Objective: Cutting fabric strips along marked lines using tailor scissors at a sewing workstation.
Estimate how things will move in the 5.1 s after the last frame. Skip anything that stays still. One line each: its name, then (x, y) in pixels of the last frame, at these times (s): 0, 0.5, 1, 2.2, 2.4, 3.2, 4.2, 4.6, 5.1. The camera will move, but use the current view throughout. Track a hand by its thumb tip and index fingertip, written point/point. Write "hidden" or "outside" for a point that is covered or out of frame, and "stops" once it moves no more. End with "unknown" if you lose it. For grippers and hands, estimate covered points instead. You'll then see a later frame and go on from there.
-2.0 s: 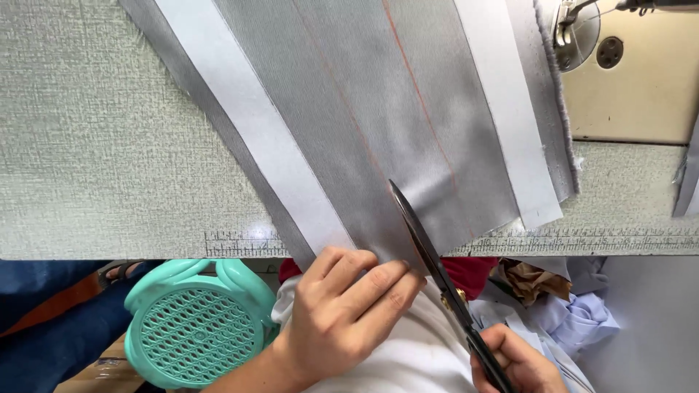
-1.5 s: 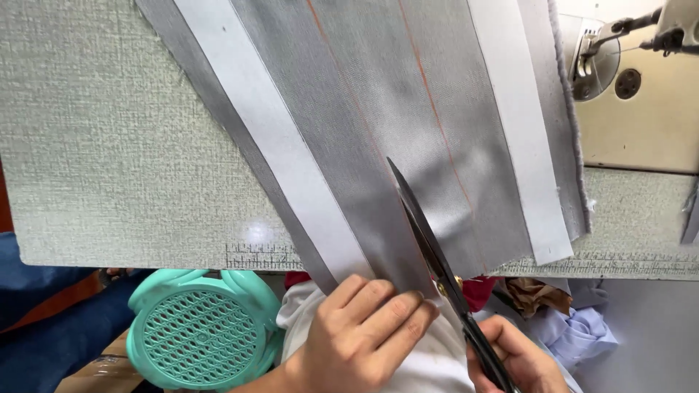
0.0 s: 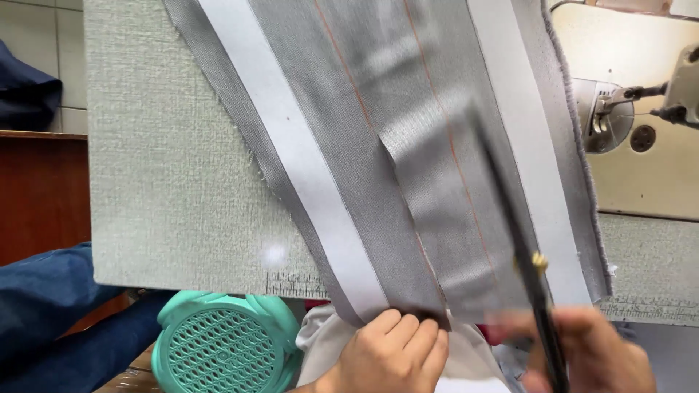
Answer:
black tailor scissors: (530, 263) (576, 332) (530, 370) (469, 354) (459, 351) (431, 309) (419, 260) (401, 228) (377, 181)
gray fabric panel with white band: (410, 147) (426, 170) (417, 191) (417, 176) (414, 173) (409, 157) (399, 130) (393, 117) (395, 105)
left hand: (442, 335)/(432, 342) (458, 389)/(465, 389) (455, 345)/(412, 312) (404, 303)/(394, 298) (407, 308)/(392, 304) (407, 301)/(392, 298) (395, 300)/(390, 289) (393, 295)/(389, 286) (390, 268)/(387, 273)
right hand: (514, 375)/(525, 329) outside/(578, 388) outside unknown

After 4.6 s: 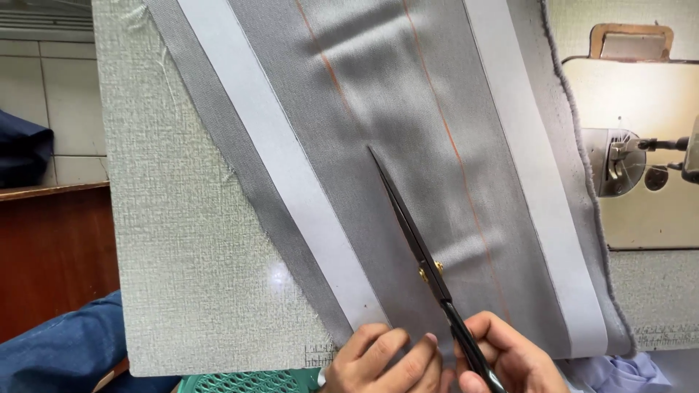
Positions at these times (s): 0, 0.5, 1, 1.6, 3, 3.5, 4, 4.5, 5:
black tailor scissors: (430, 271) (405, 232) (389, 188) (363, 125) outside outside outside (490, 261) (471, 192)
gray fabric panel with white band: (410, 158) (416, 143) (425, 145) (423, 134) hidden hidden (464, 88) (495, 140) (495, 140)
gray fabric strip with white band: hidden hidden hidden hidden hidden hidden hidden (122, 367) (271, 382)
left hand: (447, 363)/(438, 349) (440, 335)/(436, 338) (431, 343)/(436, 345) (430, 342)/(430, 342) unknown
right hand: (459, 377)/(463, 354) (435, 333)/(436, 317) (416, 285)/(425, 286) (393, 211)/(408, 225) (311, 73)/(341, 96) (280, 28)/(323, 57) outside/(327, 17) (568, 347)/(548, 326) (534, 229)/(539, 200)

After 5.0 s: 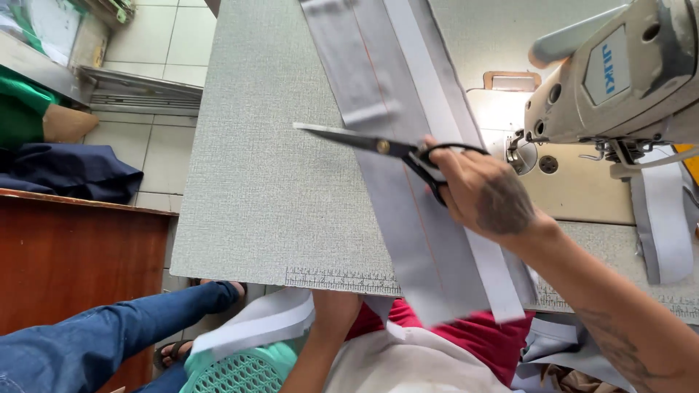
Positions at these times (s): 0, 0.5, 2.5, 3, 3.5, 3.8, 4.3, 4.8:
black tailor scissors: (388, 147) (424, 195) outside outside (518, 377) (519, 375) (499, 342) (492, 339)
gray fabric panel with white band: (421, 131) (421, 131) (458, 209) (456, 212) (449, 208) (450, 207) (452, 198) (448, 190)
left hand: (335, 291)/(334, 253) (343, 334)/(359, 312) (470, 297)/(475, 300) (470, 299)/(470, 302) (471, 308)/(470, 312) (469, 316)/(469, 323) (473, 334)/(476, 343) (446, 266)/(437, 257)
right hand: (434, 176)/(429, 152) (468, 226)/(471, 206) outside outside outside outside outside outside

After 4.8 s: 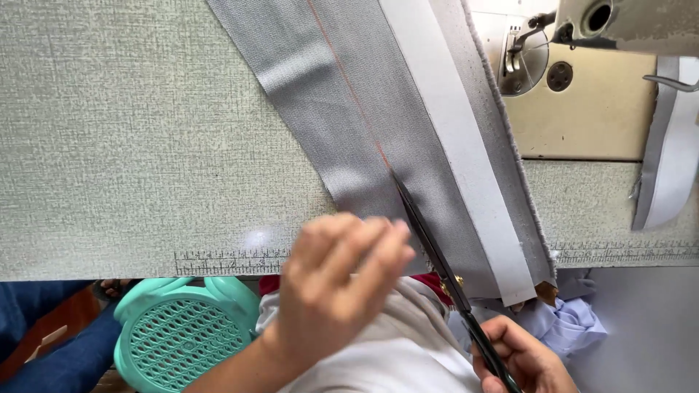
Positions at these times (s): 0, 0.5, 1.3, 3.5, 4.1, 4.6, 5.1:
black tailor scissors: (451, 284) (446, 283) (436, 273) (409, 264) (384, 247) (375, 235) (364, 205)
gray fabric panel with white band: (421, 131) (415, 131) (401, 117) (372, 115) (380, 105) (370, 78) (352, 41)
left hand: (412, 254)/(399, 239) (397, 264)/(402, 258) (410, 301)/(409, 305) (381, 291)/(378, 295) (387, 299)/(368, 306) (334, 217)/(327, 200) (324, 205)/(321, 192)
right hand: (477, 377)/(477, 353) (471, 374)/(470, 351) (463, 367)/(461, 340) (436, 359)/(432, 338) (402, 340)/(404, 322) (395, 322)/(392, 302) (375, 292)/(375, 271)

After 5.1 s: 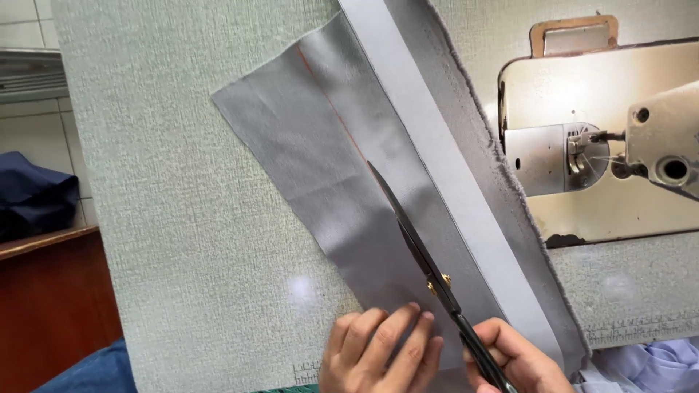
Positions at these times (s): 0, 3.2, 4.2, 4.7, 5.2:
black tailor scissors: (439, 284) hidden (547, 273) (661, 243) outside
gray fabric panel with white band: (442, 191) (406, 377) outside (375, 315) (567, 360)
left hand: (439, 336)/(429, 316) (400, 313)/(395, 278) (405, 373)/(423, 347) (317, 236)/(233, 249) (486, 313)/(452, 269)

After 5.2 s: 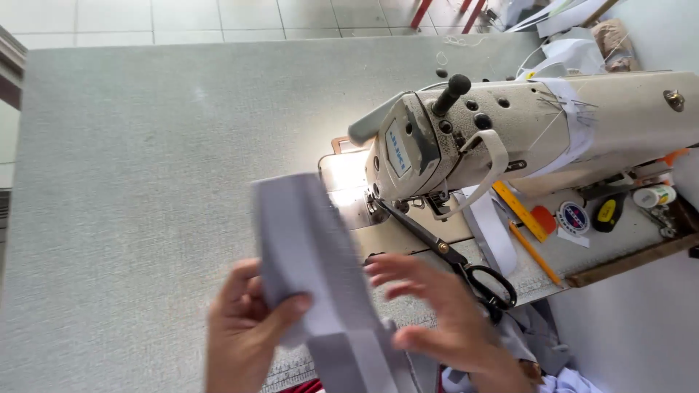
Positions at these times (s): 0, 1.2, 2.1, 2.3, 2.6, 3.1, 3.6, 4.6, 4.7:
black tailor scissors: (443, 249) (443, 249) (443, 249) (443, 249) (443, 249) (437, 252) (498, 257) (350, 344) (352, 344)
gray fabric panel with white band: (322, 295) (321, 311) (239, 259) (256, 266) (252, 250) (240, 268) (202, 298) (187, 312) (190, 310)
left hand: (300, 297)/(275, 271) (321, 328)/(314, 325) (269, 273)/(238, 230) (246, 207)/(206, 160) (246, 196)/(214, 158) (283, 357)/(274, 355) outside outside outside
right hand: (393, 318)/(378, 272) (355, 306)/(359, 293) (298, 291)/(299, 277) (302, 314)/(300, 256) (321, 306)/(319, 256) (480, 306)/(474, 275) (534, 261)/(535, 269) (417, 334)/(427, 326) (417, 334)/(430, 326)

